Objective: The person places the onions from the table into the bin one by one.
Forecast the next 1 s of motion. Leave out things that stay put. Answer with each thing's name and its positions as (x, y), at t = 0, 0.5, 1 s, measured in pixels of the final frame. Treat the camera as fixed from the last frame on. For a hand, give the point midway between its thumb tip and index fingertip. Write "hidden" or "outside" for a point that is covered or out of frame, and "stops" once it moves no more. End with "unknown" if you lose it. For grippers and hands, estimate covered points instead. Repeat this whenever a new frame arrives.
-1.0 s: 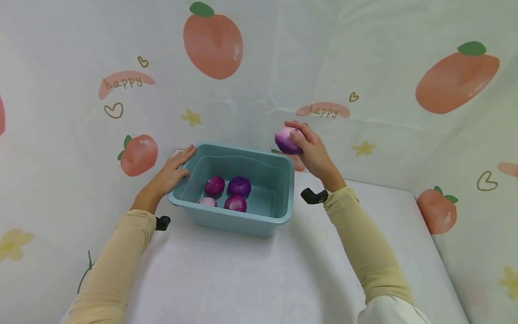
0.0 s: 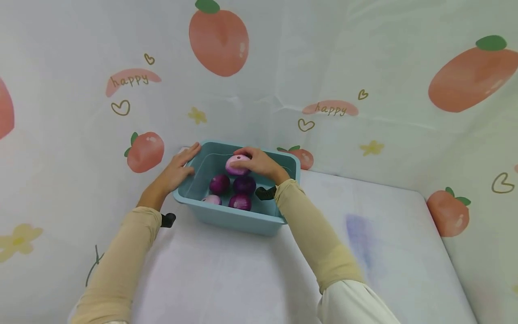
purple and white onion: (238, 165) (250, 182) (255, 194)
right hand: (229, 159) (240, 178) (245, 186)

